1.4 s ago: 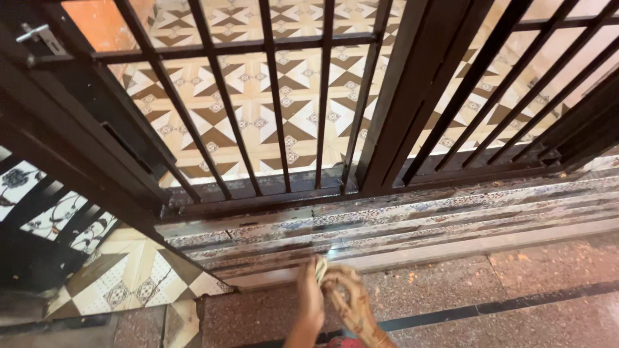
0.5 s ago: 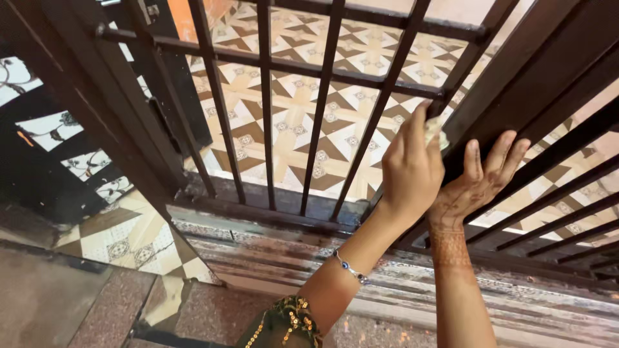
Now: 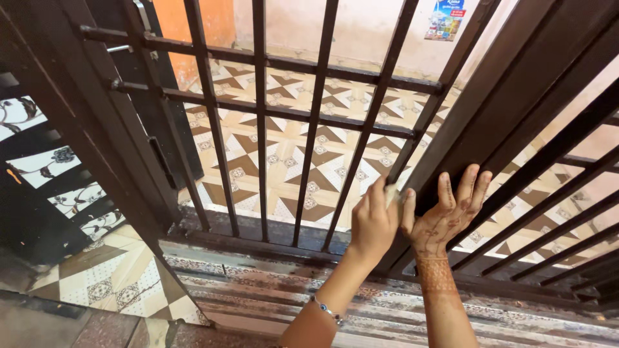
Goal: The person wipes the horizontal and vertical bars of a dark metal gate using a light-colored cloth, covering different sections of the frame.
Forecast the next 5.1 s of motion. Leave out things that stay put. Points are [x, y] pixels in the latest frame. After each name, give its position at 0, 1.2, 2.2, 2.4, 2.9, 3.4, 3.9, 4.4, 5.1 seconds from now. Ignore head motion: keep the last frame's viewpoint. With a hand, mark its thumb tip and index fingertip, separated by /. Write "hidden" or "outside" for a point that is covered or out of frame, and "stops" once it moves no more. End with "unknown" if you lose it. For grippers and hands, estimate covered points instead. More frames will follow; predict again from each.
light-colored cloth: [392, 196] [337, 235] [370, 198] [352, 237] [340, 276] [371, 260] [369, 249] [348, 257] [321, 269]
left hand: [392, 194]/[383, 177] [324, 234]/[322, 232] [374, 197]/[373, 194] [356, 237]/[349, 231] [336, 282]/[345, 259] [372, 288]/[379, 257] [376, 271]/[376, 262] [385, 276]/[382, 268] [317, 275]/[323, 260]
right hand: [413, 186]/[446, 171] [434, 193]/[466, 178] [427, 197]/[463, 183] [431, 197]/[466, 184] [428, 197]/[465, 185] [423, 192]/[459, 179] stops

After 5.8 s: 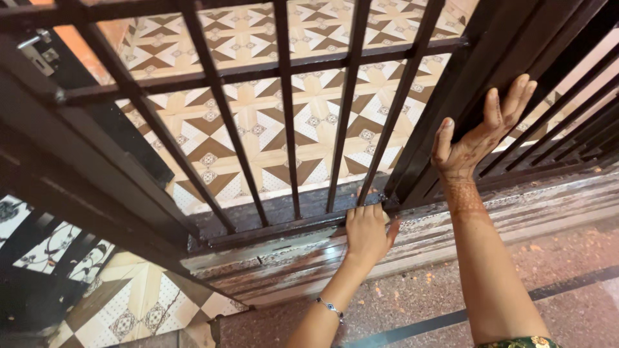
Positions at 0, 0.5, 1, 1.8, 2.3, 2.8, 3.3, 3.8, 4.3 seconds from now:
light-colored cloth: [385, 217] hidden hidden hidden [302, 227] [300, 241] [298, 255] stops
left hand: [398, 220]/[374, 195] [308, 215]/[297, 200] [374, 207]/[360, 188] [330, 219]/[320, 206] [310, 224]/[294, 207] [303, 229]/[302, 220] [299, 256]/[292, 248] [299, 255]/[302, 250] [299, 250]/[301, 243]
right hand: [452, 116]/[495, 88] [461, 120]/[506, 90] [446, 128]/[495, 112] [442, 132]/[498, 113] [444, 135]/[497, 140] [440, 137]/[491, 116] [435, 143]/[494, 117] [430, 148]/[487, 132] [435, 135]/[492, 126]

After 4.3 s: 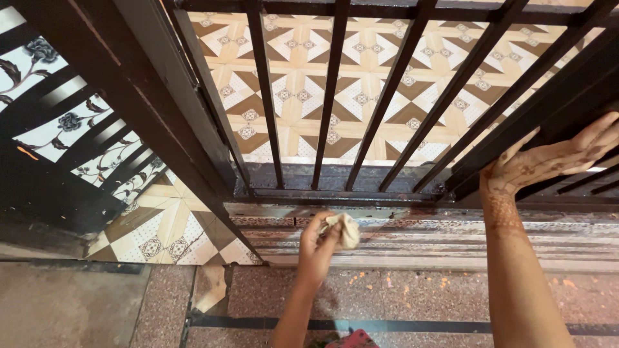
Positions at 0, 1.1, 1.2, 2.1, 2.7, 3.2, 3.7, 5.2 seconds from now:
light-colored cloth: [342, 230] [318, 210] [334, 207] hidden hidden hidden hidden [268, 150]
left hand: [341, 224]/[344, 218] [314, 215]/[317, 210] [327, 214]/[329, 206] [377, 203]/[381, 193] [283, 215]/[285, 194] [322, 202]/[322, 190] [354, 204]/[354, 202] [260, 183]/[271, 155]
right hand: [518, 135]/[596, 136] [506, 155]/[596, 146] [506, 154]/[592, 147] [518, 128]/[596, 117] [522, 140]/[581, 149] [499, 128]/[552, 109] [436, 131]/[426, 124] [446, 129]/[429, 129]

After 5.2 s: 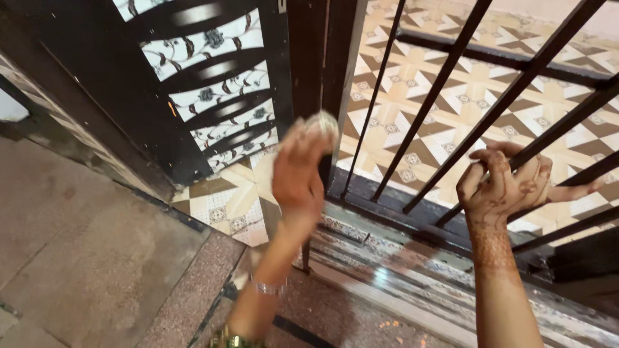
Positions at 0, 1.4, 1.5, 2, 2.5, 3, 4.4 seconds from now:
light-colored cloth: [322, 129] [321, 109] [318, 132] [315, 187] [311, 192] [346, 141] [384, 88]
left hand: [307, 153]/[322, 132] [313, 127]/[320, 111] [310, 145]/[317, 131] [314, 199]/[315, 187] [308, 206]/[309, 191] [339, 159]/[341, 145] [392, 87]/[375, 70]
right hand: [492, 168]/[473, 162] [500, 174]/[479, 169] [500, 174]/[480, 169] [498, 169]/[478, 167] [495, 177]/[474, 174] [488, 165]/[471, 162] [485, 155]/[473, 151]

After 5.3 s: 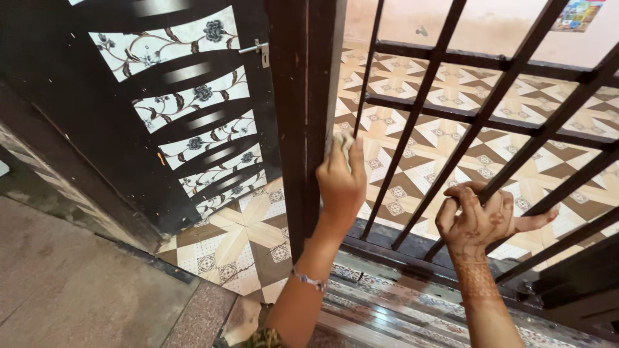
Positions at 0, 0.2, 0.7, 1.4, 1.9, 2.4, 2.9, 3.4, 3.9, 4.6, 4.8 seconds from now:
light-colored cloth: [343, 147] [341, 170] [340, 161] [354, 135] [350, 138] [347, 153] [339, 196] [334, 212] [345, 175] [333, 225] [340, 240]
left hand: [357, 143]/[353, 135] [351, 167]/[338, 147] [351, 166]/[340, 149] [371, 126]/[348, 109] [363, 127]/[349, 119] [353, 137]/[345, 144] [343, 183]/[339, 191] [349, 210]/[336, 210] [353, 160]/[345, 167] [340, 219]/[334, 214] [349, 231]/[336, 218]
right hand: [459, 194]/[449, 192] [457, 194]/[447, 192] [454, 194]/[445, 190] [453, 196]/[445, 193] [455, 193]/[445, 191] [453, 193]/[442, 190] [454, 192]/[443, 190] [454, 193]/[445, 191] [453, 196]/[447, 195] [447, 191]/[442, 190] [437, 200]/[437, 198]

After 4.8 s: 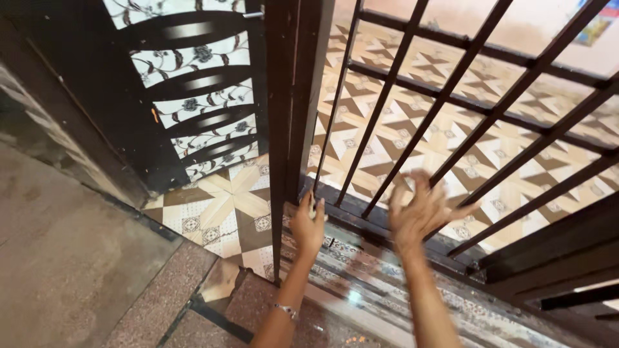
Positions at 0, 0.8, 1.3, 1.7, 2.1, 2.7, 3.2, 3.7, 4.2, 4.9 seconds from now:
light-colored cloth: [312, 208] [350, 229] [329, 205] [313, 198] [308, 196] [342, 210] [334, 204] [337, 199] [407, 153] [359, 164]
left hand: [322, 201]/[312, 188] [334, 220]/[334, 214] [321, 169]/[320, 162] [351, 171]/[346, 159] [349, 169]/[346, 162] [345, 167]/[348, 157] [345, 163]/[342, 160] stops
right hand: [404, 178]/[404, 176] [380, 230]/[376, 233] [338, 215]/[343, 209] [295, 211]/[300, 187] [300, 220]/[301, 189] [329, 220]/[330, 204] [323, 228]/[325, 197] [327, 213]/[326, 196] [412, 153]/[420, 155] [374, 156]/[372, 157]

